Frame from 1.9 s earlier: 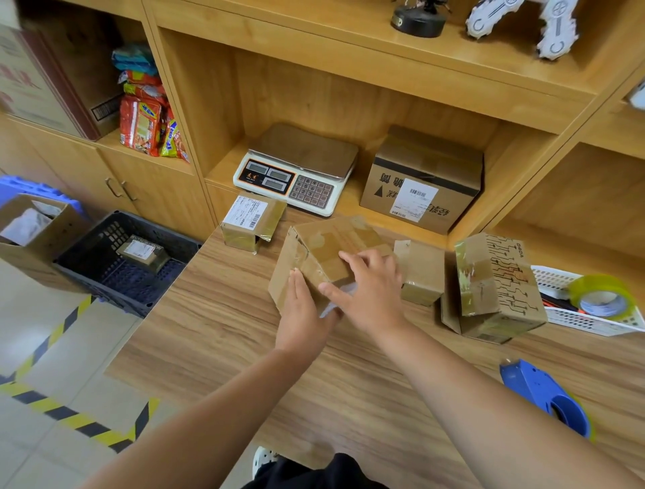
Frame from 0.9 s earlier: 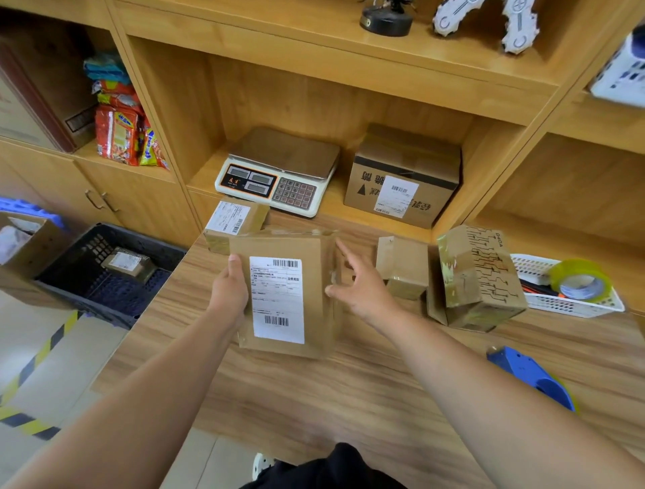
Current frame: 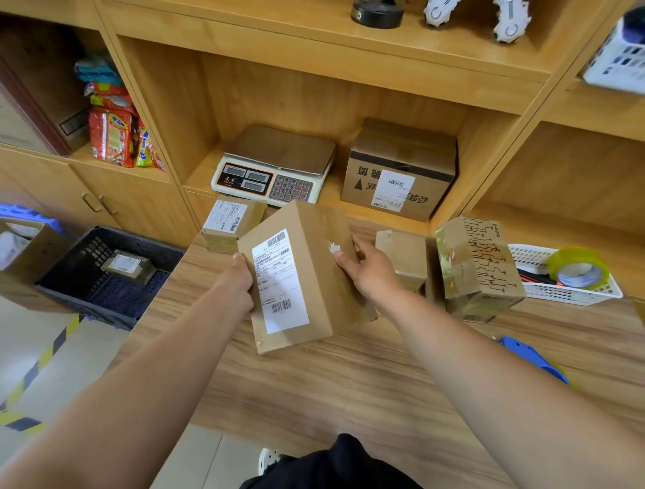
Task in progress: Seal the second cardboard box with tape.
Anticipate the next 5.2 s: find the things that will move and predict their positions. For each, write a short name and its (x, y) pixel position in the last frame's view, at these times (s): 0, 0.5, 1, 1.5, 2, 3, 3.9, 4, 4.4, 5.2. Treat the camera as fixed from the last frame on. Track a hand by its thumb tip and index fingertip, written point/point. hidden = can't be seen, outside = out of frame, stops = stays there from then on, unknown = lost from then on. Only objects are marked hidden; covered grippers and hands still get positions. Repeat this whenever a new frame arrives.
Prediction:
medium cardboard box with white labels: (305, 276) (324, 284) (315, 276) (323, 283) (321, 278) (324, 302) (326, 274) (323, 274) (326, 275) (387, 320)
left hand: (243, 253)/(262, 270) (286, 261)/(287, 269) (286, 255)/(289, 257) (292, 240)/(296, 253) (290, 293)/(279, 262) (294, 308)/(298, 313) (284, 297)/(285, 279) (281, 305)/(284, 285) (286, 299)/(283, 279) (364, 327)/(380, 299)
right hand: (333, 251)/(349, 234) (362, 244)/(370, 277) (350, 251)/(361, 256) (366, 258)/(360, 266) (356, 314)/(365, 274) (355, 335)/(356, 321) (366, 255)/(360, 268) (376, 251)/(359, 265) (378, 257)/(374, 255) (423, 306)/(424, 314)

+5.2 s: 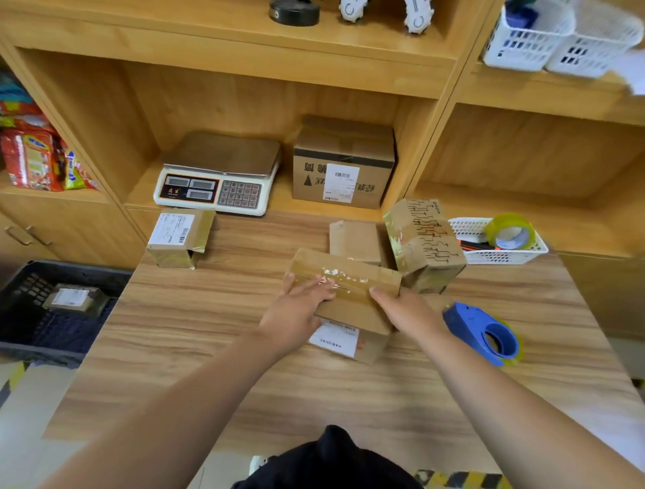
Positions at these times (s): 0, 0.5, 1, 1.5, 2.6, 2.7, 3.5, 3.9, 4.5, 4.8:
medium cardboard box with white labels: (343, 305) (334, 309) (327, 314) (318, 338) (356, 350) (361, 349) (367, 347) (363, 344) (357, 334) (359, 330)
left hand: (322, 315)/(334, 286) (300, 304)/(279, 270) (292, 291)/(296, 265) (319, 292)/(324, 277) (374, 304)/(369, 303) (381, 305)/(378, 304) (386, 301)/(381, 300) (371, 291)/(352, 295) (372, 285)/(362, 293) (379, 279)/(368, 288)
right hand: (373, 285)/(377, 294) (350, 298)/(367, 260) (343, 298)/(363, 279) (330, 340)/(358, 346) (390, 316)/(388, 300) (399, 318)/(396, 305) (409, 317)/(398, 305) (453, 323)/(446, 307) (473, 343)/(497, 338) (480, 338)/(494, 343)

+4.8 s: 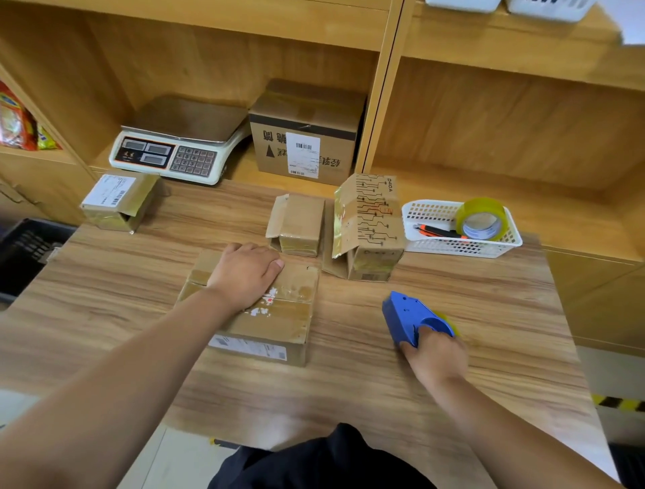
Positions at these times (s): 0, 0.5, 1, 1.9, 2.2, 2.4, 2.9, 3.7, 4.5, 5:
blue tape dispenser: (415, 321) (376, 301) (345, 298) (311, 283) (331, 272) (360, 273) (378, 271) (374, 272) (376, 270) (384, 303)
strip of clear tape: hidden hidden hidden hidden hidden (276, 232) (291, 220) (282, 211) (341, 233) (317, 236)
left hand: (278, 255)/(276, 265) (288, 267)/(290, 244) (293, 278)/(305, 242) (259, 235)/(261, 240) (271, 230)/(275, 235) (258, 209)/(259, 212) (258, 193)/(260, 198) (258, 183)/(258, 196) (321, 217)/(316, 227) (315, 218)/(316, 226)
right hand: (404, 333)/(419, 341) (380, 331)/(391, 320) (342, 329)/(355, 309) (285, 317)/(322, 260) (319, 295)/(346, 263) (355, 292)/(375, 264) (385, 292)/(388, 261) (370, 271)/(395, 269) (374, 264)/(407, 284) (381, 292)/(407, 311)

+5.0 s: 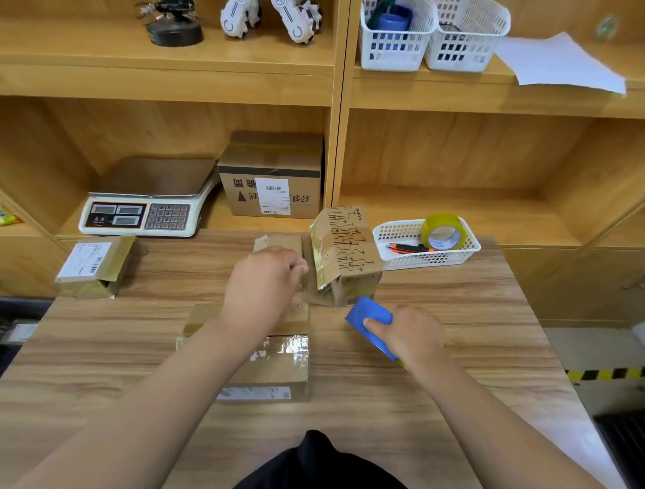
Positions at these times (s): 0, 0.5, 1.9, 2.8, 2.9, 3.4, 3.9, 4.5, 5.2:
medium cardboard box with white labels: (254, 355) (254, 355) (254, 355) (254, 355) (254, 355) (254, 355) (254, 355) (254, 355) (239, 350)
blue tape dispenser: (373, 325) (404, 343) stops
strip of clear tape: (305, 277) hidden (281, 297) (280, 312) stops
left hand: (301, 261)/(303, 268) (283, 242)/(283, 247) (249, 298)/(247, 286) (248, 308)/(238, 288) (250, 307)/(231, 279) (249, 307)/(234, 284) (250, 308)/(235, 285) (250, 309)/(233, 280) (317, 345)/(311, 295)
right hand: (368, 315)/(394, 328) (389, 353)/(411, 341) (313, 298)/(322, 284) (306, 304)/(319, 292) (307, 305)/(321, 292) (310, 303)/(321, 292) (310, 306)/(322, 293) (310, 310)/(322, 297) (310, 311)/(320, 296)

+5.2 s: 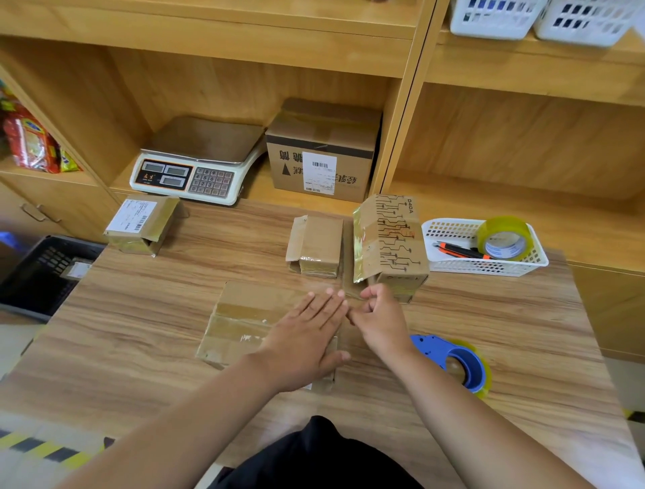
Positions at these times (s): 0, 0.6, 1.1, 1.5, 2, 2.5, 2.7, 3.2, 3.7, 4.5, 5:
medium cardboard box with white labels: (266, 336) (271, 334) (272, 333) (272, 333) (273, 333) (273, 328) (273, 328) (282, 330) (285, 331) (279, 330) (279, 330)
left hand: (351, 353)/(350, 295) (306, 314)/(293, 295) (340, 331)/(341, 285) (337, 328)/(340, 283) (337, 326)/(340, 281) (333, 314)/(340, 274) (334, 315)/(338, 273) (283, 287)/(267, 255) (269, 276)/(261, 280) (239, 291)/(220, 264) (213, 287)/(236, 309)
right hand: (344, 308)/(358, 295) (346, 306)/(356, 295) (356, 301)/(359, 295) (356, 301)/(355, 296) (361, 322)/(358, 299) (337, 296)/(337, 284) (354, 294)/(332, 286) (341, 293)/(334, 290) (322, 278)/(326, 285) (317, 283)/(325, 291) (341, 278)/(332, 292)

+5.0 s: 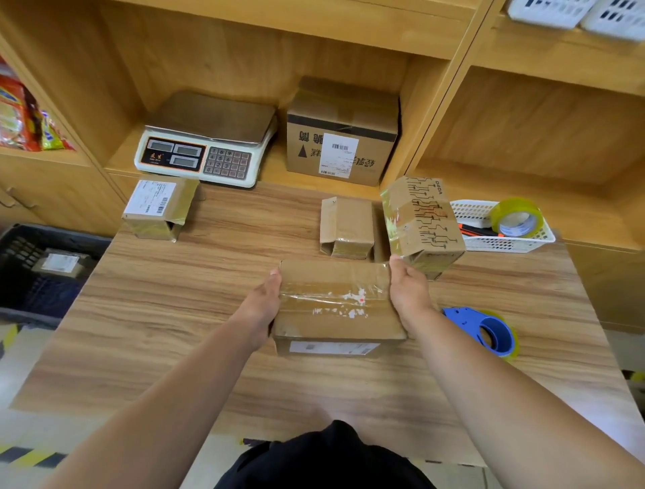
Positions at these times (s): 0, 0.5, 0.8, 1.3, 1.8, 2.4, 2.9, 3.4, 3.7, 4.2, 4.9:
blue tape dispenser: (481, 332) (478, 331) (470, 330) (469, 328) (469, 308) (466, 295) (467, 281) (400, 271) (383, 273) (372, 279) (363, 280)
left hand: (276, 267)/(296, 288) (299, 248)/(296, 230) (371, 261)/(378, 246) (431, 274)/(428, 260) (461, 272)/(454, 233) (447, 282)/(458, 285) (407, 265)/(413, 271) (341, 258)/(352, 261) (314, 263)/(316, 269) (256, 272)/(261, 276) (252, 290)/(253, 299)
right hand: (399, 255)/(384, 269) (457, 312)/(456, 313) (461, 363)/(482, 345) (483, 367)/(492, 338) (496, 339)/(513, 309) (506, 322)/(509, 295) (505, 273)/(478, 255) (429, 301)/(416, 251) (405, 304)/(387, 259) (388, 305)/(372, 263) (370, 308)/(375, 270)

